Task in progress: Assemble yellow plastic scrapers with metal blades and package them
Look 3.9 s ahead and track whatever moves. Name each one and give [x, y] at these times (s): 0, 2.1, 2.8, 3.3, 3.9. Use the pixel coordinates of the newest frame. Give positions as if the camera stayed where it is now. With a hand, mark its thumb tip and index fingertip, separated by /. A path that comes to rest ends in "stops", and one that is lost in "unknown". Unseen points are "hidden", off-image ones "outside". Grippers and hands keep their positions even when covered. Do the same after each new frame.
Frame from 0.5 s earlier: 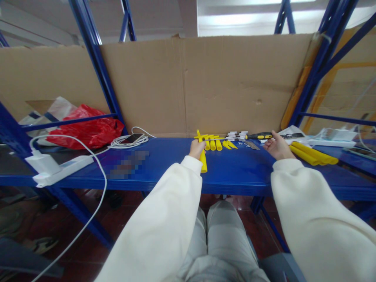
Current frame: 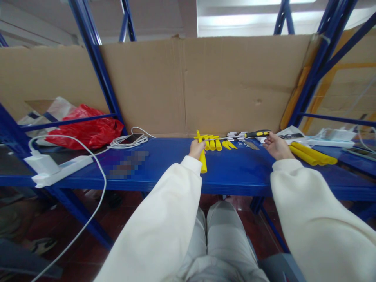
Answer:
black and yellow screwdriver: [246, 136] [244, 147] [241, 153] stops
left hand: [205, 146]/[206, 144] [203, 144]/[205, 143] [207, 150]/[209, 140] [208, 153]/[213, 141] [209, 152]/[214, 141]
right hand: [265, 130]/[270, 133] [260, 138]/[265, 141] [263, 146]/[261, 149] [262, 146]/[260, 149] [246, 145]/[239, 144]

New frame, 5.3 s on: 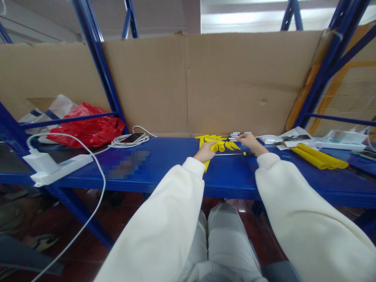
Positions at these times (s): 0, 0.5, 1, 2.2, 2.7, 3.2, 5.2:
small metal blade: [236, 139] [221, 142] [220, 143] [219, 142] [218, 142] hidden hidden
left hand: [213, 153]/[218, 143] [214, 153]/[220, 142] [215, 154]/[222, 142] [214, 152]/[220, 141] [217, 153]/[223, 140] [213, 151]/[215, 136] [220, 150]/[218, 137]
right hand: [235, 140]/[234, 141] [221, 143]/[222, 144] [218, 142]/[222, 144] [219, 140]/[223, 144] [221, 140]/[222, 144] [217, 144]/[214, 140] [248, 148]/[247, 149]

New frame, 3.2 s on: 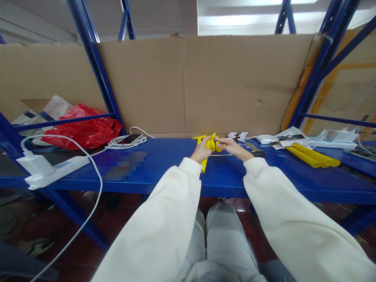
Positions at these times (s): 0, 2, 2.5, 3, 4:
right hand: [214, 144]/[211, 140] [245, 148]/[244, 149] [224, 136]/[227, 139] [217, 140]/[220, 142] [253, 155]/[251, 150]

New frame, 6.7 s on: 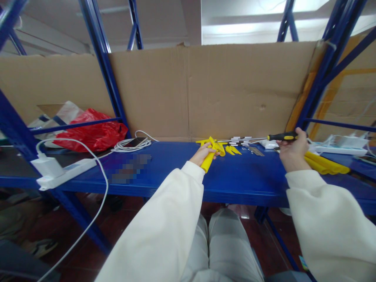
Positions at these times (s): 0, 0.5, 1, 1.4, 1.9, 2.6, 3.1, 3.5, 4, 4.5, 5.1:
black and yellow screwdriver: [263, 139] [264, 138] [263, 137] [259, 125] [255, 123] [251, 135] [249, 140] stops
left hand: [216, 151]/[217, 142] [216, 151]/[217, 141] [217, 152]/[217, 141] [214, 152]/[215, 142] [213, 151]/[210, 141] [211, 153]/[206, 137] stops
right hand: [295, 131]/[297, 133] [294, 129]/[297, 133] [294, 128]/[296, 132] [288, 107]/[286, 111] [284, 105]/[286, 107] [279, 135]/[277, 136] [274, 132]/[275, 140] [275, 133]/[274, 140] [275, 136]/[276, 139] [273, 133]/[275, 140] [274, 131]/[274, 139]

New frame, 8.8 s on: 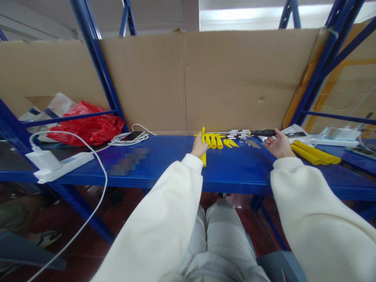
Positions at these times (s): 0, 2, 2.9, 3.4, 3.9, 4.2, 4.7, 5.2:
black and yellow screwdriver: [248, 133] [248, 134] [248, 134] [247, 138] [246, 142] [244, 144] [243, 147] [241, 150]
left hand: [209, 143]/[206, 130] [210, 144]/[207, 131] [211, 142]/[207, 130] [206, 145]/[202, 129] [206, 145]/[207, 134] [206, 149]/[208, 138] [206, 148]/[209, 140] [207, 148]/[211, 142]

